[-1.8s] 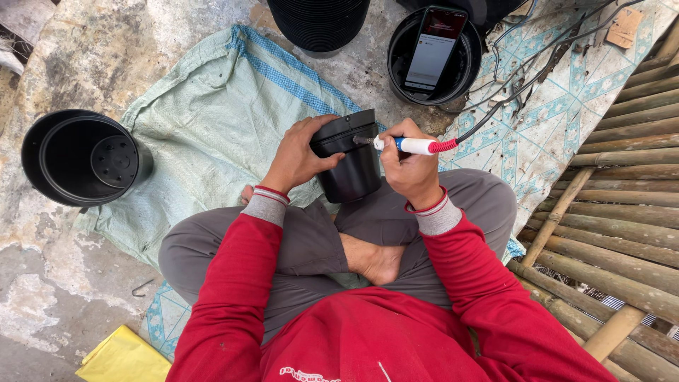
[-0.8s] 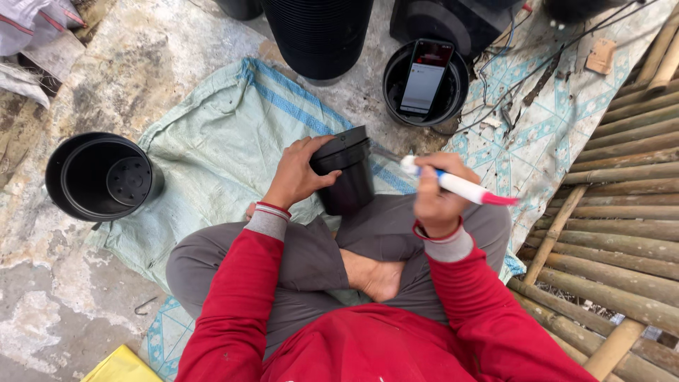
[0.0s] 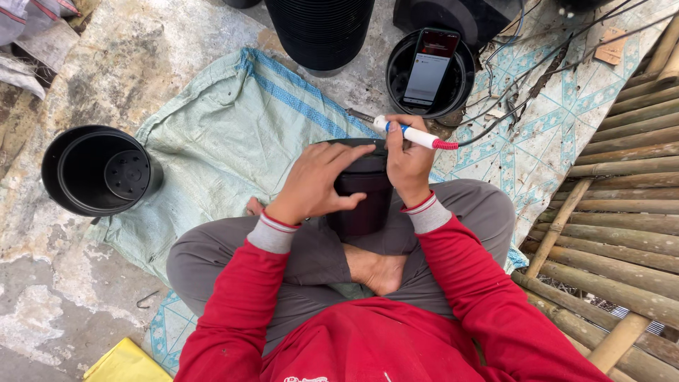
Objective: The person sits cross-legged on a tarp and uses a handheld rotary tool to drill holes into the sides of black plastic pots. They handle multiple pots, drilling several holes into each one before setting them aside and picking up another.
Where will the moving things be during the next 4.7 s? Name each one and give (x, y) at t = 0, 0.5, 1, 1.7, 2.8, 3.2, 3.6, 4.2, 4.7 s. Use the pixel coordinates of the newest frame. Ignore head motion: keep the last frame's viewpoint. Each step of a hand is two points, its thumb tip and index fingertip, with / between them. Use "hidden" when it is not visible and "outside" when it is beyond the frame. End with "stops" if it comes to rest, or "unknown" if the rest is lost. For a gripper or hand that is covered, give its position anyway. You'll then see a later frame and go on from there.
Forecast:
white and blue soldering iron: (403, 131) (428, 164) (418, 162) (411, 154) (402, 156) (396, 159) (468, 131) (410, 122) (449, 137)
black plastic pot: (359, 189) (347, 167) (348, 166) (347, 169) (349, 170) (349, 170) (354, 167) (363, 194) (333, 163)
left hand: (358, 196)/(365, 145) (344, 168)/(343, 124) (344, 170)/(344, 126) (345, 170)/(346, 126) (345, 171)/(345, 126) (344, 172)/(344, 128) (340, 174)/(338, 130) (354, 205)/(353, 137) (328, 164)/(310, 128)
right hand: (394, 118)/(391, 114) (421, 157)/(416, 154) (409, 154)/(406, 154) (399, 147)/(397, 148) (388, 149)/(387, 151) (383, 153)/(384, 153) (466, 122)/(455, 117) (415, 109)/(403, 109) (456, 129)/(446, 126)

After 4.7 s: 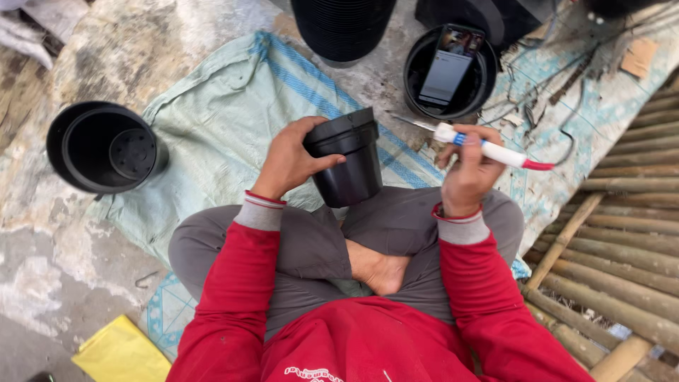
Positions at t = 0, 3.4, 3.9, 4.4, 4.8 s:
white and blue soldering iron: (467, 141) (416, 156) (375, 171) (370, 177) (372, 177)
black plastic pot: (346, 159) (114, 150) stops
right hand: (475, 134)/(465, 129) (401, 147)/(397, 145) (383, 177)/(386, 158) (439, 71)/(466, 33) (457, 61)/(482, 33)

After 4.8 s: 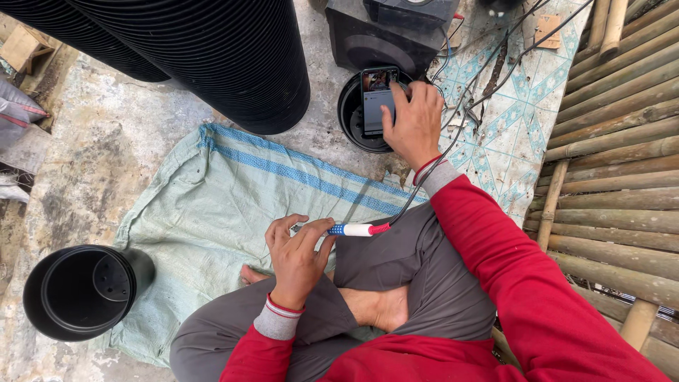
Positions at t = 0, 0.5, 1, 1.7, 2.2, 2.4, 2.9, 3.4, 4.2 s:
right hand: (377, 100)/(388, 71) (383, 100)/(392, 64) (384, 100)/(395, 66) (385, 101)/(397, 64) (390, 115)/(397, 90) (393, 114)/(406, 89) (379, 134)/(391, 106) (382, 159)/(379, 128) (378, 157)/(379, 131)

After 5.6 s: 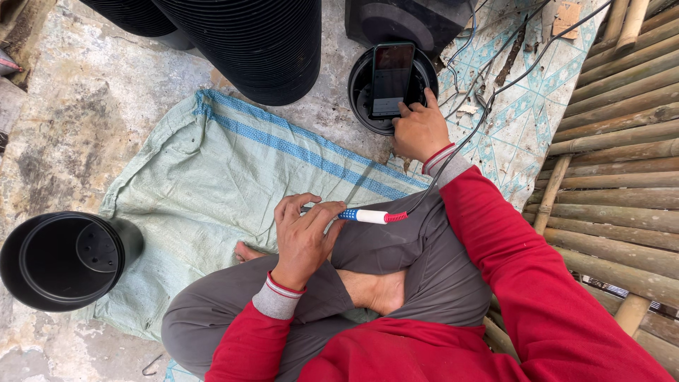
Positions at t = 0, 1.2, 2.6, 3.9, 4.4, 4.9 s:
white and blue soldering iron: (349, 214) (347, 214) (344, 209) (415, 182) (410, 183) (494, 163)
right hand: (389, 137)/(392, 122) (389, 140)/(390, 118) (385, 146)/(384, 118) (427, 161)/(388, 159) (422, 165)/(386, 163) (504, 211)/(484, 163)

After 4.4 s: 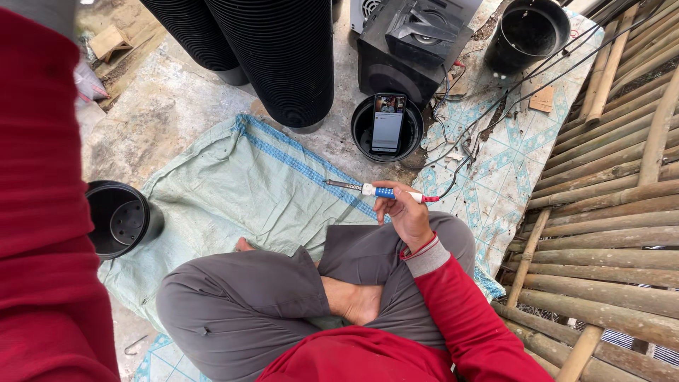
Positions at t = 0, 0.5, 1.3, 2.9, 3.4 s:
white and blue soldering iron: (384, 192) (426, 158) (370, 202) hidden (371, 177)
short stack of nested black pots: hidden (202, 14) (295, 225) (244, 201) (306, 214)
right hand: (394, 177)/(367, 174) (431, 194)/(422, 161) (328, 281)/(360, 211) unknown

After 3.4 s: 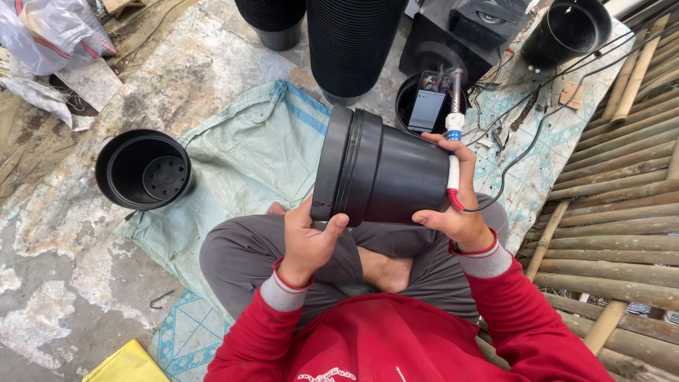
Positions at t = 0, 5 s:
white and blue soldering iron: (454, 136) (508, 134)
right hand: (415, 219)/(443, 139) (532, 137)/(506, 118)

